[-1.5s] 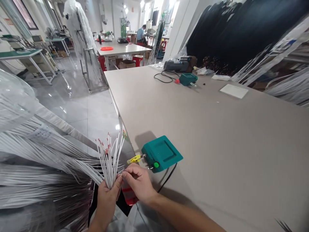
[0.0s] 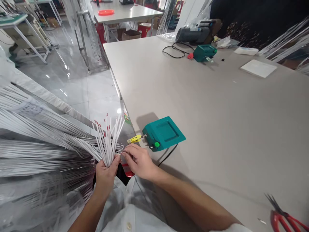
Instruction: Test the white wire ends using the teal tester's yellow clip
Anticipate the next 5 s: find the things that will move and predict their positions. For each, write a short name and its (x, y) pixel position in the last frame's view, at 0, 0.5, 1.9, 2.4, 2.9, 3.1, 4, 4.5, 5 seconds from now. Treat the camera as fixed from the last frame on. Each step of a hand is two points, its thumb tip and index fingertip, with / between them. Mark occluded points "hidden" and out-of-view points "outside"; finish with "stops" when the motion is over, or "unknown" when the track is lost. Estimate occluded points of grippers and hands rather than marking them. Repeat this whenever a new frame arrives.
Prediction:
bundle of white wires with red tips: (108, 151) (109, 151) (106, 149) (113, 152) (109, 149) (112, 149) (117, 139) (118, 140) (111, 143)
left hand: (120, 157)/(119, 156) (121, 157)/(120, 156) (118, 155)/(118, 155) (123, 162)/(123, 159) (120, 155)/(119, 152) (122, 155)/(121, 152) (127, 145)/(127, 138) (129, 145)/(127, 140) (123, 150)/(122, 147)
right hand: (125, 153)/(122, 156) (124, 152)/(122, 153) (126, 151)/(124, 149) (127, 158)/(127, 163) (124, 153)/(123, 151) (126, 154)/(128, 158) (140, 137)/(140, 139) (139, 143)/(135, 131) (132, 147)/(131, 136)

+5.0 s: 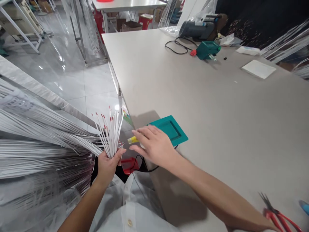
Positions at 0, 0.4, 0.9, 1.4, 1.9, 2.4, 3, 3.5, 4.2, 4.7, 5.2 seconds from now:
bundle of white wires with red tips: (111, 142) (113, 147) (112, 145) (119, 147) (102, 139) (104, 145) (108, 149) (112, 151) (109, 148) (111, 151) (107, 150)
left hand: (123, 149)/(122, 146) (126, 157)/(123, 155) (122, 155)/(121, 153) (128, 159)/(123, 161) (110, 145)/(111, 150) (117, 152)/(117, 150) (119, 156)/(120, 156) (122, 160)/(121, 163) (119, 156)/(119, 158) (121, 158)/(122, 159) (118, 155)/(119, 157)
right hand: (133, 147)/(132, 135) (124, 149)/(122, 153) (128, 151)/(124, 147) (124, 149)/(127, 151) (125, 154)/(127, 158) (125, 153)/(123, 155) (126, 151)/(125, 156) (125, 158)/(122, 158) (121, 156)/(120, 156) (125, 155)/(123, 158) (128, 153)/(125, 154)

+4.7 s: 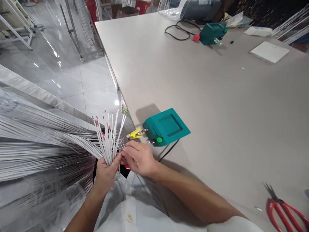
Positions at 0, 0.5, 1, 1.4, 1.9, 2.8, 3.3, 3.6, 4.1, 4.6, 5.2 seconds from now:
bundle of white wires with red tips: (109, 148) (105, 148) (108, 148) (108, 150) (112, 149) (114, 134) (117, 135) (117, 134) (111, 138) (112, 141) (109, 145)
left hand: (120, 156)/(121, 157) (117, 153)/(117, 154) (120, 155)/(120, 153) (119, 155)/(118, 154) (123, 158)/(121, 160) (126, 142)/(124, 134) (130, 142)/(127, 136) (129, 142)/(126, 135) (125, 145)/(122, 139) (125, 151)/(123, 152) (121, 151)/(120, 151)
right hand: (123, 152)/(122, 155) (127, 150)/(123, 151) (125, 153)/(123, 155) (122, 154)/(125, 157) (125, 155)/(125, 157) (140, 132)/(138, 132) (142, 132)/(140, 135) (139, 140)/(135, 127) (134, 143)/(130, 129) (124, 145)/(121, 148) (125, 150)/(121, 144)

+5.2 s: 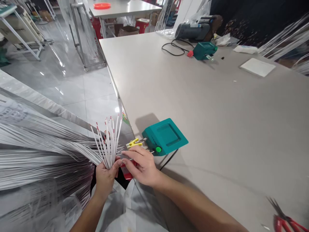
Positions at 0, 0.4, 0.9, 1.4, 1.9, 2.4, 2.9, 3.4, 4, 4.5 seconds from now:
bundle of white wires with red tips: (109, 153) (111, 156) (100, 150) (107, 154) (110, 157) (105, 157) (106, 157) (107, 157) (104, 159) (102, 157)
left hand: (120, 160)/(119, 160) (119, 164)/(119, 168) (105, 151)/(107, 157) (120, 162)/(117, 158) (122, 165)/(121, 161) (118, 164)/(118, 164) (117, 168)/(117, 168) (119, 166)/(118, 166) (117, 165)/(117, 164) (115, 162)/(114, 162)
right hand: (125, 159)/(121, 153) (125, 154)/(126, 160) (127, 157)/(128, 163) (121, 167)/(118, 169) (122, 158)/(120, 161) (124, 160)/(121, 155) (119, 170)/(116, 170) (122, 164)/(118, 169) (121, 161)/(122, 170) (121, 161)/(121, 164)

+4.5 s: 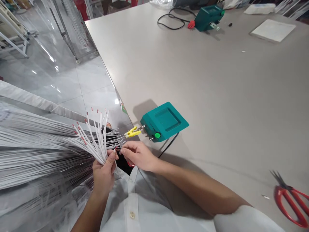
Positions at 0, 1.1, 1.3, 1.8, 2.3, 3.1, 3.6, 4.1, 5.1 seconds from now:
bundle of white wires with red tips: (100, 150) (104, 150) (102, 149) (106, 150) (103, 152) (103, 149) (108, 145) (112, 137) (116, 136)
left hand: (114, 153)/(113, 153) (117, 156)/(116, 158) (114, 153)/(115, 156) (119, 156)/(118, 155) (117, 155)/(115, 154) (117, 154)/(116, 151) (120, 150)/(119, 146) (123, 142)/(122, 134) (127, 141)/(123, 134)
right hand: (120, 151)/(120, 154) (118, 150)/(119, 154) (122, 146)/(119, 146) (122, 155)/(123, 156) (119, 154)/(122, 158) (126, 149)/(124, 149) (129, 146)/(131, 148) (138, 129)/(134, 128) (138, 136)/(133, 126)

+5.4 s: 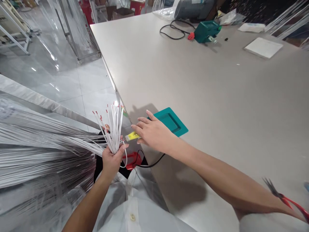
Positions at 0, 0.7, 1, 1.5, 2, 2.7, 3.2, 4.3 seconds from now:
bundle of white wires with red tips: (114, 139) (109, 148) (108, 147) (109, 152) (100, 156) (98, 148) (109, 149) (104, 151)
left hand: (126, 145)/(121, 137) (123, 155)/(121, 153) (120, 153)/(119, 152) (120, 160)/(120, 160) (109, 162)/(111, 166) (113, 151)/(111, 148) (122, 157)/(119, 153) (116, 156)/(116, 158)
right hand: (137, 140)/(133, 127) (121, 150)/(119, 153) (124, 152)/(119, 151) (121, 146)/(118, 147) (115, 151)/(119, 158) (115, 165)/(116, 169) (120, 150)/(118, 153) (124, 150)/(120, 146)

